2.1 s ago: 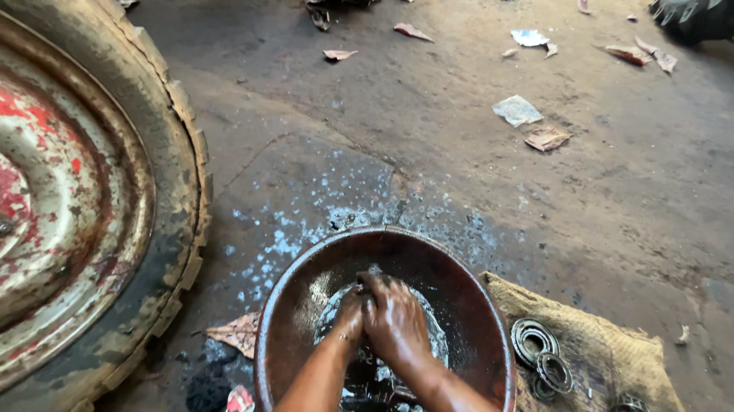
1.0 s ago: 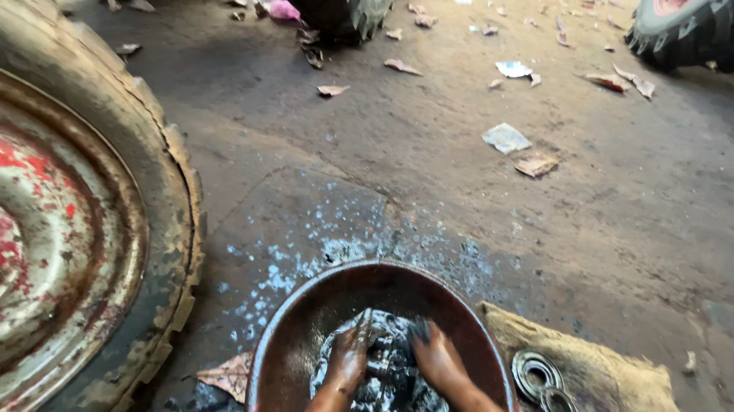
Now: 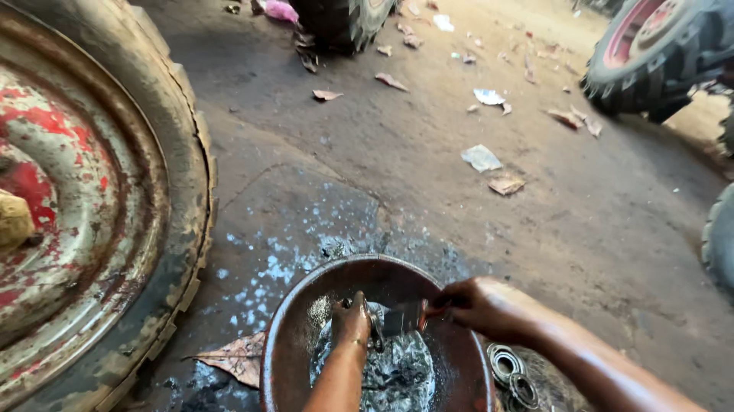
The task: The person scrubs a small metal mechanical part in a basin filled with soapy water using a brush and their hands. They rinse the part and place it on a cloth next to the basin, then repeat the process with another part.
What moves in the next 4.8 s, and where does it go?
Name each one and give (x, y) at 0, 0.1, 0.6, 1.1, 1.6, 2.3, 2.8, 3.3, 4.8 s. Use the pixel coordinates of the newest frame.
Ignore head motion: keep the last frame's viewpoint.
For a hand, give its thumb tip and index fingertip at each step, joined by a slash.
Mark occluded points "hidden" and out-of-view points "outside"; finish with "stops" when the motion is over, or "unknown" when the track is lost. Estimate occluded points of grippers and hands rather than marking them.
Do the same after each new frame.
small metal flanged part with holes: (372, 328) (369, 328) (388, 313) (405, 319) (387, 299) (374, 300) (383, 301) (367, 295) (374, 317)
red-handled paintbrush: (420, 314) (419, 304) (417, 271) (439, 294) (427, 293) (410, 312) (435, 261) (437, 279) (442, 278)
left hand: (361, 292)/(349, 300) (362, 289)/(349, 300) (381, 279)/(388, 284) (390, 285)/(394, 292) (368, 269)/(369, 280) (353, 281)/(363, 284) (365, 267)/(376, 276) (353, 275)/(367, 284) (369, 288)/(379, 299)
right hand: (444, 314)/(430, 306) (449, 309)/(436, 298) (413, 274)/(422, 271) (429, 301)/(429, 290) (418, 304)/(417, 295) (409, 324)/(403, 309) (439, 277)/(426, 258) (433, 288)/(417, 271) (440, 290)/(418, 278)

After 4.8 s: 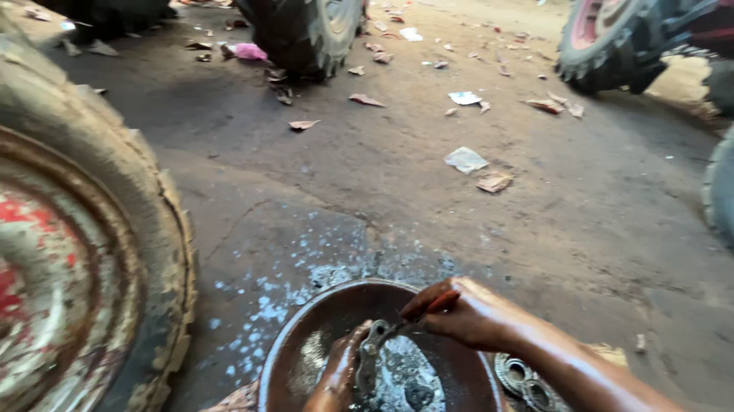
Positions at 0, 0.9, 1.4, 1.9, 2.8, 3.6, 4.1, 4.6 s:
small metal flanged part with holes: (370, 354) (359, 338) (376, 370) (356, 361) (352, 370) (382, 378) (358, 364) (368, 357)
red-handled paintbrush: (420, 315) (397, 345) (424, 292) (410, 357) (376, 395) stops
dark wet cleaning rag: (419, 396) (419, 396) (419, 396) (421, 381) (424, 366) (423, 374) (405, 349) (381, 322)
left hand: (361, 324)/(374, 332) (335, 298)/(369, 305) (367, 309)/(405, 330) (332, 312)/(368, 319) (334, 332)/(345, 341) (377, 345)/(374, 348) (352, 352)/(353, 353) (360, 338)/(366, 339)
right hand: (421, 327)/(398, 316) (401, 334)/(385, 329) (421, 291)/(412, 283) (406, 363)/(404, 362) (431, 393)/(423, 373) (428, 396)/(423, 374) (410, 325)/(393, 333) (366, 301)/(356, 296)

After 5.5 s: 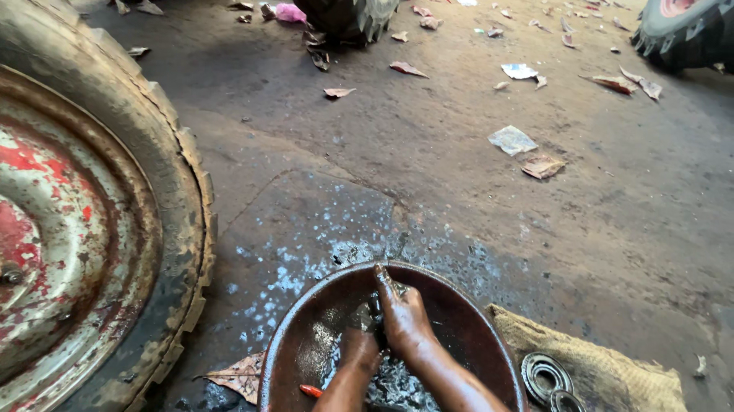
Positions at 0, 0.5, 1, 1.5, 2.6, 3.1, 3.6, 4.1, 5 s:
small metal flanged part with holes: (372, 328) (374, 349) (377, 346) (401, 302) (421, 272) (433, 292) (454, 311) (420, 280) (435, 304)
dark wet cleaning rag: (382, 311) (428, 377) (417, 382) (412, 347) (449, 260) (465, 282) (499, 307) (455, 290) (455, 304)
left hand: (373, 308)/(382, 314) (379, 330)/(355, 329) (386, 334)/(383, 328) (401, 309)/(394, 302) (438, 246)/(432, 255) (453, 262)/(444, 269) (481, 278)/(467, 281) (422, 237)/(427, 246) (442, 275)/(443, 287)
right hand: (380, 274)/(386, 300) (424, 379)/(433, 365) (423, 398)/(430, 386) (419, 345)/(417, 338) (456, 248)/(444, 232) (467, 272)/(461, 262) (503, 296)/(491, 275) (460, 278)/(454, 272) (450, 300)/(450, 295)

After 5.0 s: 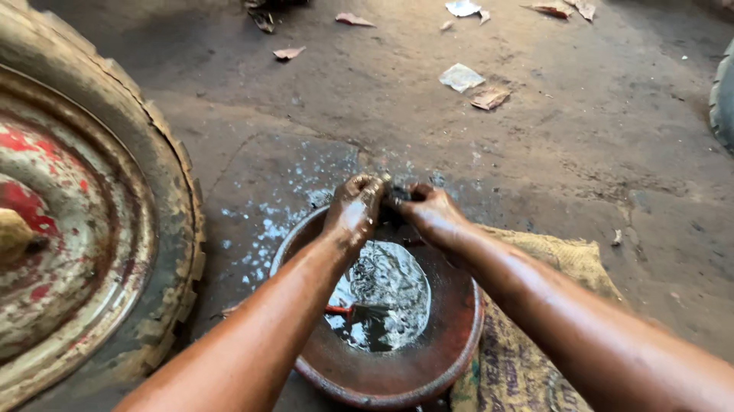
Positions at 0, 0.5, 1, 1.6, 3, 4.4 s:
small metal flanged part with holes: (384, 204) (386, 199) (386, 193) (365, 199) (369, 189) (363, 210)
dark wet cleaning rag: (399, 200) (419, 185) (396, 183) (395, 200) (392, 179) (375, 206)
left hand: (386, 179)/(390, 190) (393, 183)/(392, 171) (401, 195)/(393, 161) (368, 158)/(369, 164) (353, 168)/(369, 173) (356, 170)/(363, 189)
right hand: (393, 196)/(396, 196) (415, 163)/(417, 163) (398, 166)/(393, 176) (380, 206)/(391, 200) (392, 158)/(394, 156) (380, 193)/(379, 183)

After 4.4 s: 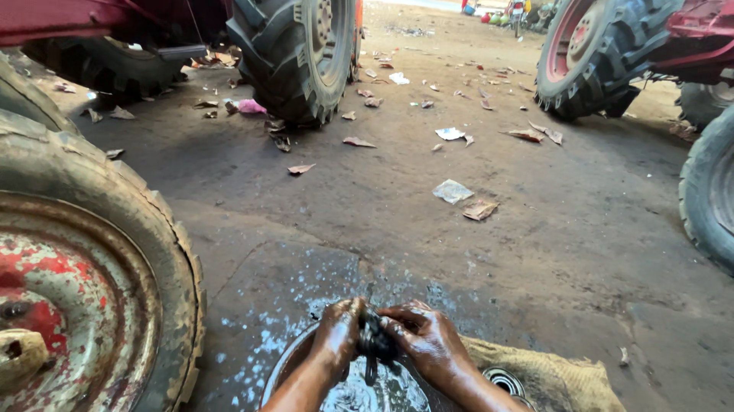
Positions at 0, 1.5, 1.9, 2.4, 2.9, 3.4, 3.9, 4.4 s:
small metal flanged part with holes: (368, 339) (368, 346) (364, 342) (363, 346) (366, 335) (351, 332) (355, 333) (362, 333)
dark wet cleaning rag: (382, 339) (387, 336) (384, 319) (379, 331) (382, 324) (396, 340) (370, 332) (384, 326)
left hand: (362, 297)/(368, 315) (367, 304)/(368, 321) (358, 313)/(361, 325) (361, 300)/(373, 312) (357, 303)/(367, 313) (334, 300)/(347, 309) (340, 295)/(351, 303) (353, 296)/(361, 307)
right hand: (387, 326)/(385, 314) (385, 332)/(387, 319) (395, 308)/(394, 295) (384, 318)/(382, 310) (387, 327)/(389, 322) (399, 337)/(396, 322) (376, 349)/(380, 340) (374, 328)/(382, 329)

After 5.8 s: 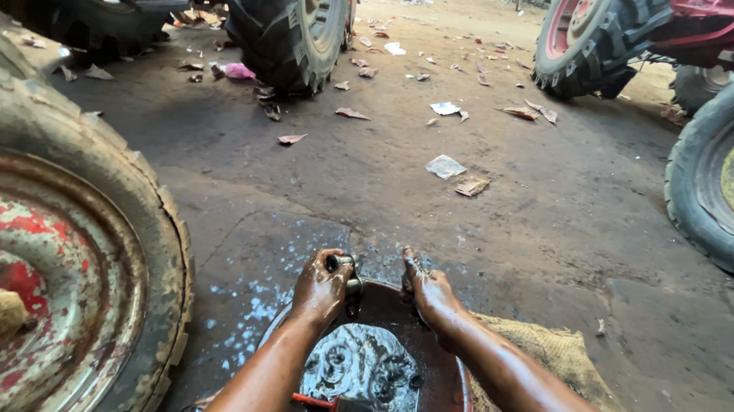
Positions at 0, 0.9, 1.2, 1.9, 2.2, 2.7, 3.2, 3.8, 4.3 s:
small metal flanged part with holes: (346, 278) (356, 288) (356, 288) (372, 297) (368, 303) (359, 303) (365, 308) (369, 311) (367, 291)
dark wet cleaning rag: (409, 282) (408, 281) (402, 293) (397, 299) (388, 292) (376, 283) (399, 271) (387, 286) (385, 268)
left hand: (348, 267)/(340, 256) (359, 275)/(353, 268) (358, 275)/(351, 264) (367, 275)/(366, 270) (364, 258)/(379, 276) (348, 261)/(365, 280) (363, 268)/(374, 286) (361, 263)/(364, 300) (359, 270)/(368, 276)
right hand: (408, 254)/(410, 293) (407, 250)/(410, 285) (395, 270)/(399, 292) (369, 304)/(368, 305) (371, 296)/(365, 301) (378, 286)/(376, 272) (397, 258)/(398, 258) (386, 283)/(386, 277) (380, 275)/(392, 259)

